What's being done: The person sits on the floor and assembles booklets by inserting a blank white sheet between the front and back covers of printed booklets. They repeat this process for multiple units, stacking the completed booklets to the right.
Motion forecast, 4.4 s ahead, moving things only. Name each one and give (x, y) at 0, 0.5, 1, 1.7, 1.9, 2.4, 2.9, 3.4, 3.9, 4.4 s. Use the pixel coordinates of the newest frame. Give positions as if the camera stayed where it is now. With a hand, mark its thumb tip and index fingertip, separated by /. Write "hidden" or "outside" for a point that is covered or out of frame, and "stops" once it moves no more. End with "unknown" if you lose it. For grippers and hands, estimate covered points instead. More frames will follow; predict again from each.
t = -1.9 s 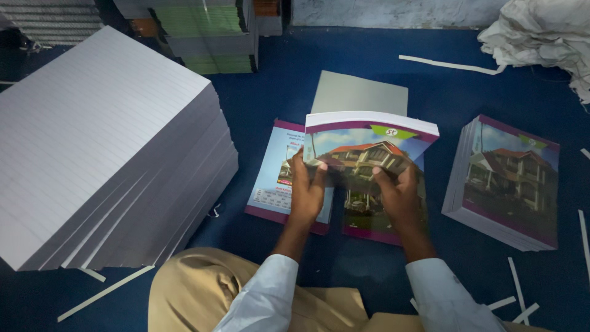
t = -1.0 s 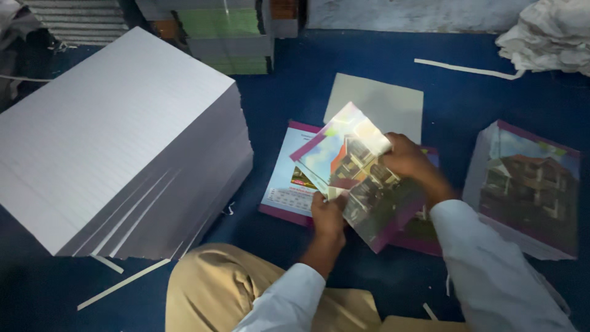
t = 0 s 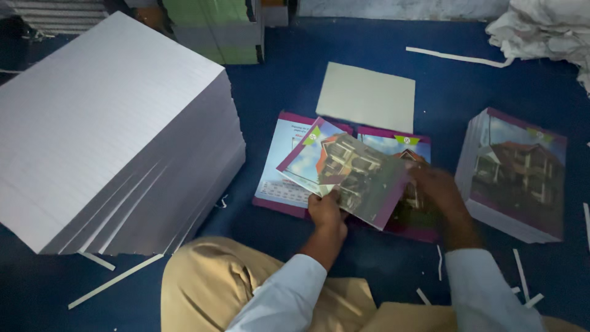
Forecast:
booklet with house-picture cover: (345, 173) (347, 172) (350, 169) (368, 171) (365, 171) (376, 152) (377, 154) (376, 149) stops
left hand: (337, 191)/(329, 188) (337, 188)/(329, 187) (330, 182)/(322, 174) (305, 134)/(306, 148) (307, 156)/(306, 154) (312, 151)/(314, 141) (319, 152)/(304, 128) (319, 148)/(308, 128) (320, 147)/(309, 133) (318, 148)/(307, 133)
right hand: (410, 169)/(415, 177) (385, 182)/(386, 177) (388, 179)/(387, 170) (413, 176)/(406, 171) (403, 176)/(400, 171) (407, 169)/(415, 162) (411, 166)/(424, 152) (413, 164)/(422, 151) (406, 162)/(418, 151) (401, 163)/(409, 151)

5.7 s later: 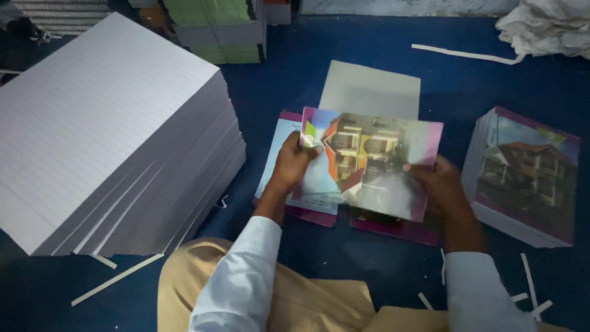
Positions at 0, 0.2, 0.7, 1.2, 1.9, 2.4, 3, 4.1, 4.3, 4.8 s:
booklet with house-picture cover: (368, 163) (362, 177) (359, 183) (357, 188) (372, 147) (368, 142) (367, 138) (394, 137) (431, 128) (523, 133)
left hand: (320, 148)/(315, 144) (321, 162)/(316, 152) (317, 167)/(312, 153) (315, 164)/(318, 152) (287, 137)/(324, 135) (344, 153)/(338, 144) (345, 161)/(342, 137) (365, 158)/(362, 132) (397, 148)/(390, 115) (483, 139)/(476, 115)
right hand: (405, 168)/(411, 159) (405, 181)/(406, 171) (401, 189)/(403, 181) (405, 198)/(399, 184) (408, 176)/(405, 164) (389, 178)/(399, 160) (383, 177)/(386, 168) (444, 163)/(436, 154) (486, 161)/(479, 153) (570, 169)/(565, 165)

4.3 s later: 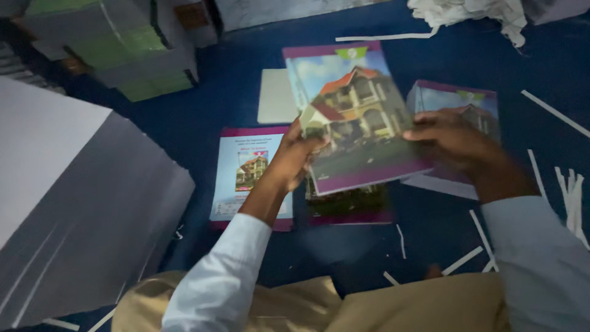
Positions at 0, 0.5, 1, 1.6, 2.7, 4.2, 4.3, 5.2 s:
booklet with house-picture cover: (355, 115) (439, 100) (466, 115) (461, 123) (459, 126) (455, 129) stops
left hand: (327, 141)/(317, 111) (405, 113)/(398, 93) (425, 128)/(419, 116) (425, 131)/(421, 119) (427, 135)/(420, 123) (414, 126)/(414, 123) (413, 128)/(412, 125) (417, 126)/(409, 130)
right hand: (408, 134)/(405, 127) (485, 123)/(484, 121) (514, 141)/(511, 136) (506, 151)/(507, 143) (497, 157)/(498, 150) (495, 157)/(492, 159) stops

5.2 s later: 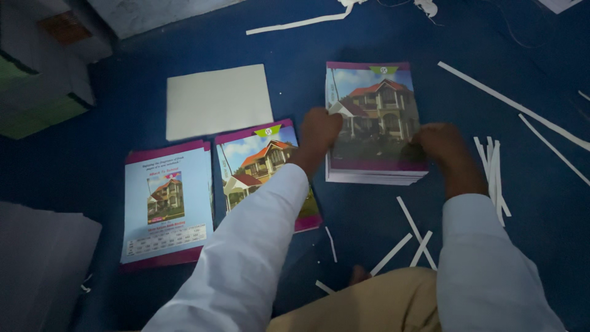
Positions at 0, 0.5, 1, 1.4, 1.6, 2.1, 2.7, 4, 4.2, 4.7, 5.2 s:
left hand: (337, 117)/(332, 121) (348, 111)/(344, 118) (357, 108)/(357, 114) (351, 114)/(350, 118) (345, 120)/(343, 119) (344, 119)/(338, 119) (344, 119)/(339, 119) (351, 109)/(349, 118) (350, 111)/(348, 120) (323, 102)/(323, 118) (263, 128)/(271, 132)
right hand: (414, 138)/(411, 139) (422, 109)/(408, 119) (418, 111)/(406, 125) (410, 125)/(405, 135) (408, 132)/(406, 137) (407, 129)/(406, 135) (407, 131)/(407, 136) (410, 118)/(406, 131) (410, 117)/(410, 129) (428, 97)/(425, 115) (389, 97)/(388, 102)

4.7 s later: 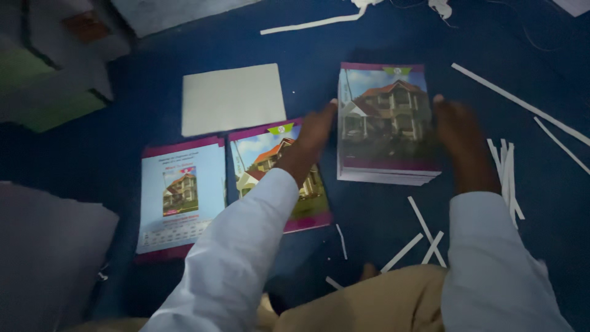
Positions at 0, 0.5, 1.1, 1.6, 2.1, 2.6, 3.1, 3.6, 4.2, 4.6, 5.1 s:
left hand: (336, 101)/(335, 118) (277, 125)/(284, 129) (208, 183)/(216, 177) (219, 206)/(210, 195) (216, 206)/(210, 196) (180, 203)/(174, 193) outside outside outside outside outside
right hand: (442, 97)/(438, 115) (404, 96)/(402, 102) (324, 147)/(336, 129) (275, 201)/(278, 189) (277, 207)/(278, 196) stops

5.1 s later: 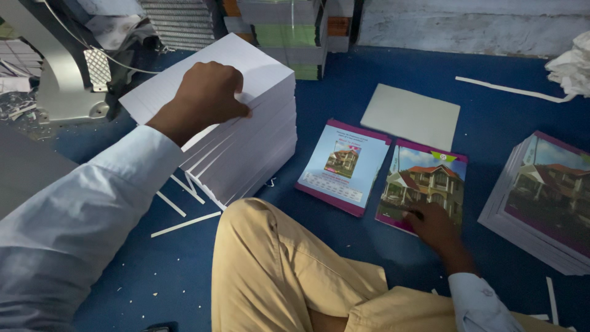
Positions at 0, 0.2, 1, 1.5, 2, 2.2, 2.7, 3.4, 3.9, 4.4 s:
left hand: (246, 118)/(235, 92) (245, 114)/(235, 91) (233, 95)/(228, 81) (242, 101)/(237, 60) (250, 108)/(239, 64) (250, 107)/(239, 69) (269, 118)/(282, 118) (244, 88)/(262, 93) (224, 84)/(235, 80) (226, 100)/(228, 98)
right hand: (404, 214)/(407, 211) (405, 214)/(408, 212) (411, 209)/(410, 206) (328, 126)/(326, 124) (286, 61)/(288, 76) (272, 66)/(269, 79) (280, 57)/(276, 81) (268, 61)/(270, 73) (266, 60)/(267, 71) (274, 75)/(279, 81)

